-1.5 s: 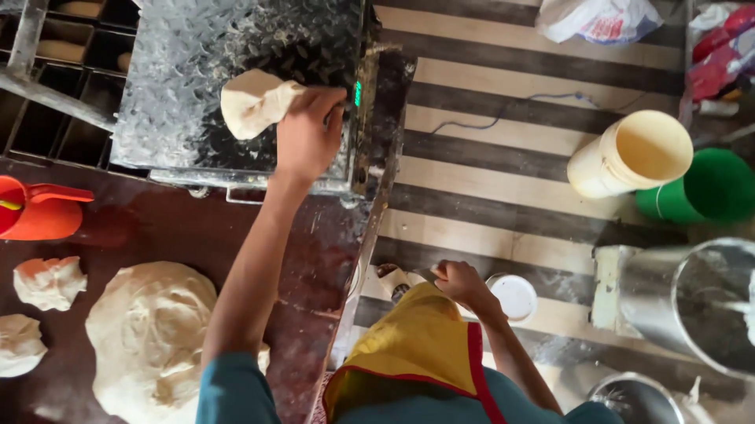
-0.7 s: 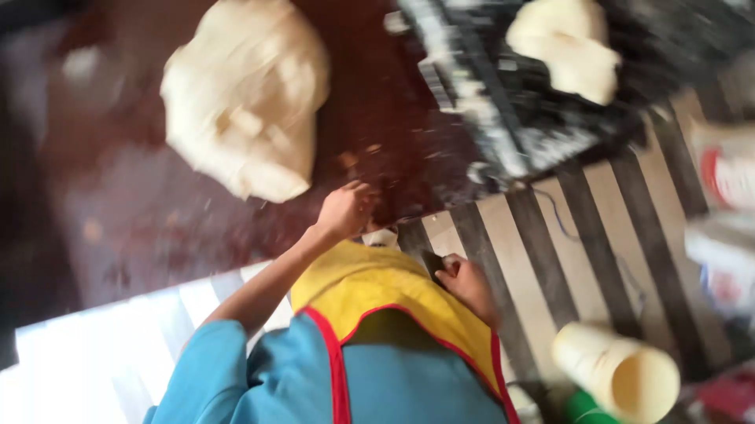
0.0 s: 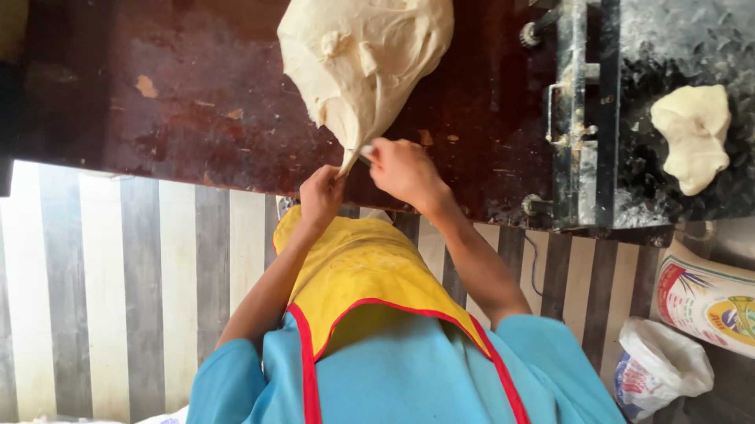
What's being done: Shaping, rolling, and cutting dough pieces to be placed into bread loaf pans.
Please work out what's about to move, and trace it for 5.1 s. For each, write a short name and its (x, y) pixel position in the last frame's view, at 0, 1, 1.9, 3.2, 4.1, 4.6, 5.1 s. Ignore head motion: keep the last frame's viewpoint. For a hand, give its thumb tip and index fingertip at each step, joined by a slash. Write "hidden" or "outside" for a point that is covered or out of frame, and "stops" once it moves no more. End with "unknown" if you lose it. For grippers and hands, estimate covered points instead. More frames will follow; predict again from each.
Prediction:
metal dough scraper with wooden handle: (365, 157) hidden (440, 261) hidden (351, 130) (297, 110) (359, 193)
dough portion: (692, 135) (693, 133) (537, 136) outside hidden hidden hidden
dough portion: hidden hidden hidden hidden (332, 161) (289, 153) (298, 144)
left hand: (345, 175)/(342, 173) (686, 139)/(723, 116) (555, 132)/(576, 118) (394, 172)/(398, 140) (321, 182)/(327, 168) (273, 185)/(279, 164) (299, 183)/(302, 159)
right hand: (376, 160)/(380, 159) (445, 286)/(446, 284) (446, 269)/(462, 274) (456, 282)/(462, 281) (351, 128)/(362, 124) (295, 103)/(307, 106) (367, 190)/(375, 187)

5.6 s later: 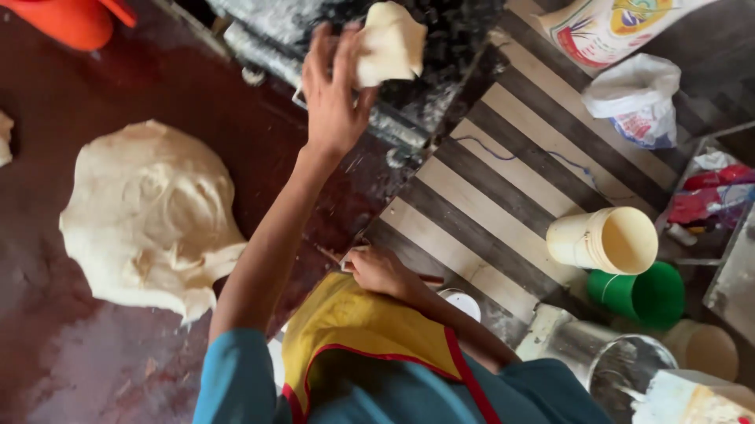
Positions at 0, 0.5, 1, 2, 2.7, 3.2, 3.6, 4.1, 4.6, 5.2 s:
metal dough scraper with wooden handle: (395, 276) (425, 271) (428, 264) (397, 68) (423, 190) (440, 265) (446, 266) (439, 257) (374, 243) (325, 223)
dough portion: (389, 45) (430, 28) (430, 28) (422, 30) (421, 41) (421, 41) (412, 66) (403, 100) (331, 258) (316, 288)
left hand: (377, 92)/(353, 40) (280, 186)/(268, 167) (350, 108)/(350, 92) (376, 70)/(369, 57) (165, 225)/(144, 224) (415, 21)/outside (450, 46)/(454, 4) (404, 100)/(408, 68) (338, 261)/(320, 243) (321, 301)/(313, 282)
right hand: (352, 268)/(351, 264) (396, 261)/(397, 258) (399, 261)/(395, 256) outside (428, 222)/(440, 219) (444, 259)/(456, 247) (450, 260)/(455, 248) (443, 259)/(446, 247) (363, 228)/(362, 212) (305, 192)/(301, 175)

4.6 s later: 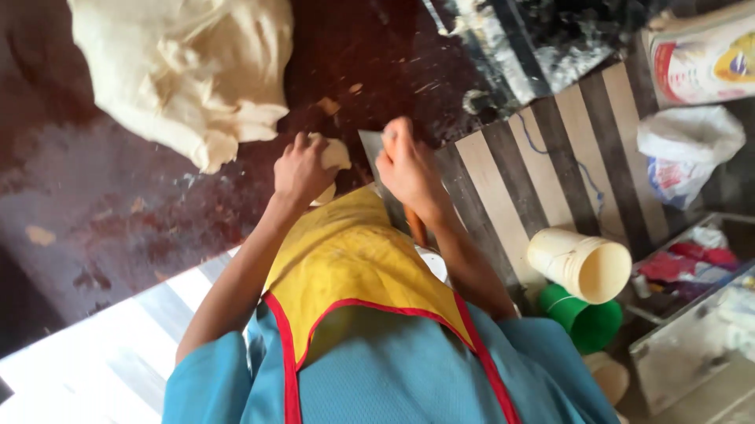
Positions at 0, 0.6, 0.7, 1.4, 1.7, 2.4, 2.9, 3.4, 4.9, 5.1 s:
metal dough scraper with wooden handle: (387, 171) (341, 126) (362, 120) (407, 190) (408, 182) (294, 160) (263, 147) (305, 173) (422, 224) (422, 222)
dough portion: (329, 165) (304, 188) (270, 199) hidden hidden hidden hidden hidden hidden hidden
dough portion: hidden hidden hidden hidden hidden hidden (204, 171) (202, 189) outside outside
small oval dough scrap: hidden (265, 167) (265, 167) (265, 167) (265, 167) (265, 167) (265, 167) (265, 167) (353, 161) (479, 97)
left hand: (336, 171)/(326, 144) (305, 203)/(304, 180) (277, 225)/(277, 198) unknown
right hand: (383, 150)/(391, 133) (336, 80)/(341, 60) (369, 77)/(373, 49) (410, 153)/(420, 139) (412, 154)/(423, 141) (278, 132)/(280, 114) (186, 120)/(180, 106) (301, 169)/(304, 159) (387, 208)/(384, 200) (389, 212)/(385, 205)

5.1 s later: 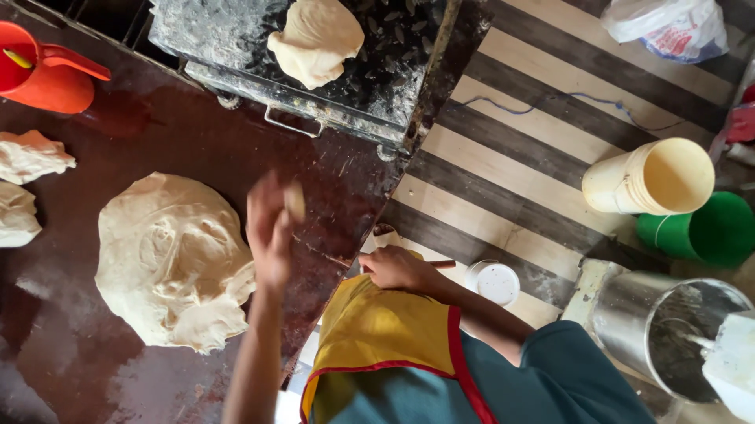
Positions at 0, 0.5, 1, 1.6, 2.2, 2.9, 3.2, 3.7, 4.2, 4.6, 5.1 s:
metal dough scraper with wooden handle: (407, 264) (406, 263) (405, 258) (410, 258) (403, 257) (327, 241) (293, 236) (335, 232) (363, 241) (374, 209) (354, 186)
dough portion: (316, 41) (316, 41) (316, 41) (316, 41) (316, 41) (316, 41) (316, 41) (318, 8) (291, 38) (153, 377) (152, 389)
small oval dough scrap: (295, 204) (251, 66) hidden hidden hidden hidden hidden hidden hidden hidden hidden
small torn dough scrap: hidden hidden hidden hidden (202, 318) (311, 245) (324, 266) hidden hidden hidden hidden
left hand: (289, 214)/(293, 192) (346, 80)/(314, 43) (174, 263)/(150, 251) (154, 244)/(166, 238) (199, 326)/(193, 317) (314, 256)/(292, 248) (313, 267)/(309, 260) (374, 40)/outside (266, 24)/(277, 20) (174, 317)/(163, 309) (224, 373)/(192, 366)
right hand: (373, 274)/(369, 270) (379, 266)/(376, 261) (375, 263)/(374, 255) (375, 266)/(373, 264) (378, 269)/(375, 266) (329, 237)/(326, 227) (292, 225)/(288, 214) (338, 227)/(341, 222) (353, 238)/(354, 226) (341, 190)/(343, 170) (300, 156)/(296, 126)

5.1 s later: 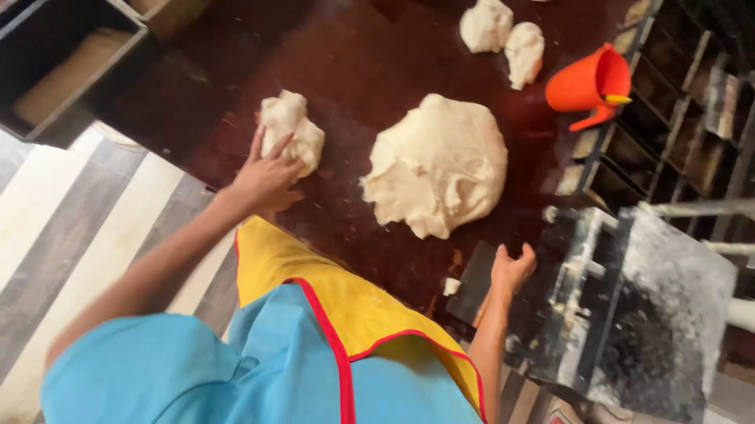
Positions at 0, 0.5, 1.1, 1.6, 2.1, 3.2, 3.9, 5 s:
metal dough scraper with wooden handle: (474, 285) (489, 239) stops
dough portion: (291, 132) (322, 135) (338, 83) (292, 160) (290, 144) (301, 138) (282, 140) (294, 139)
left hand: (298, 199)/(303, 164) (331, 118)/(321, 96) (324, 73)/(308, 60) (260, 166)/(246, 146) (297, 178)/(300, 144) (279, 128)/(276, 98) (241, 125)/(235, 112) (277, 130)/(292, 109)
right hand: (500, 243)/(523, 241) (330, 146)/(341, 139) (347, 91)/(373, 80) (329, 192)/(357, 167) (293, 173)/(308, 149) (317, 139)/(342, 115) (334, 151)/(344, 147) (318, 138)/(323, 116)

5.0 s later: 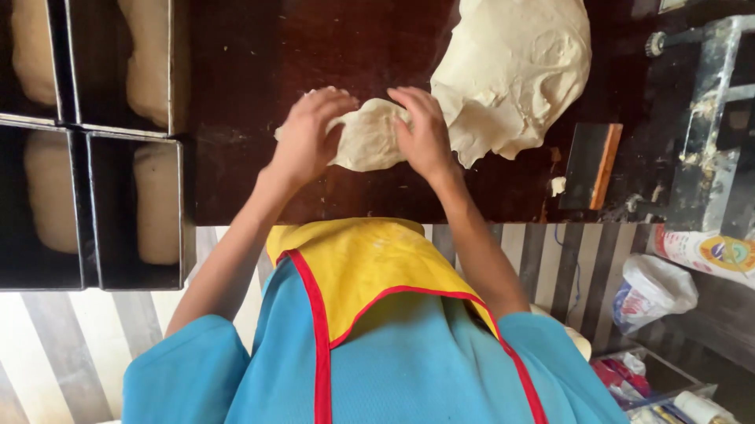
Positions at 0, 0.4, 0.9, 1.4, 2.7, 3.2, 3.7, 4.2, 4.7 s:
dough portion: (367, 135) (356, 138) (348, 135) (349, 149) (369, 150) (353, 140) (342, 132) (350, 160) (355, 169)
left hand: (346, 131)/(358, 101) (330, 149)/(336, 141) (343, 120)/(347, 89) (356, 130)/(356, 99) (329, 168)/(321, 147) (298, 140)/(274, 105) (358, 147)/(364, 135) (308, 136)/(290, 114) (296, 161)/(281, 151)
right hand: (389, 120)/(389, 91) (382, 143)/(379, 135) (375, 107)/(370, 86) (367, 118)/(375, 85) (401, 161)/(411, 144) (408, 150)/(414, 128) (389, 147)/(388, 136) (403, 170)/(418, 143) (425, 166)/(435, 162)

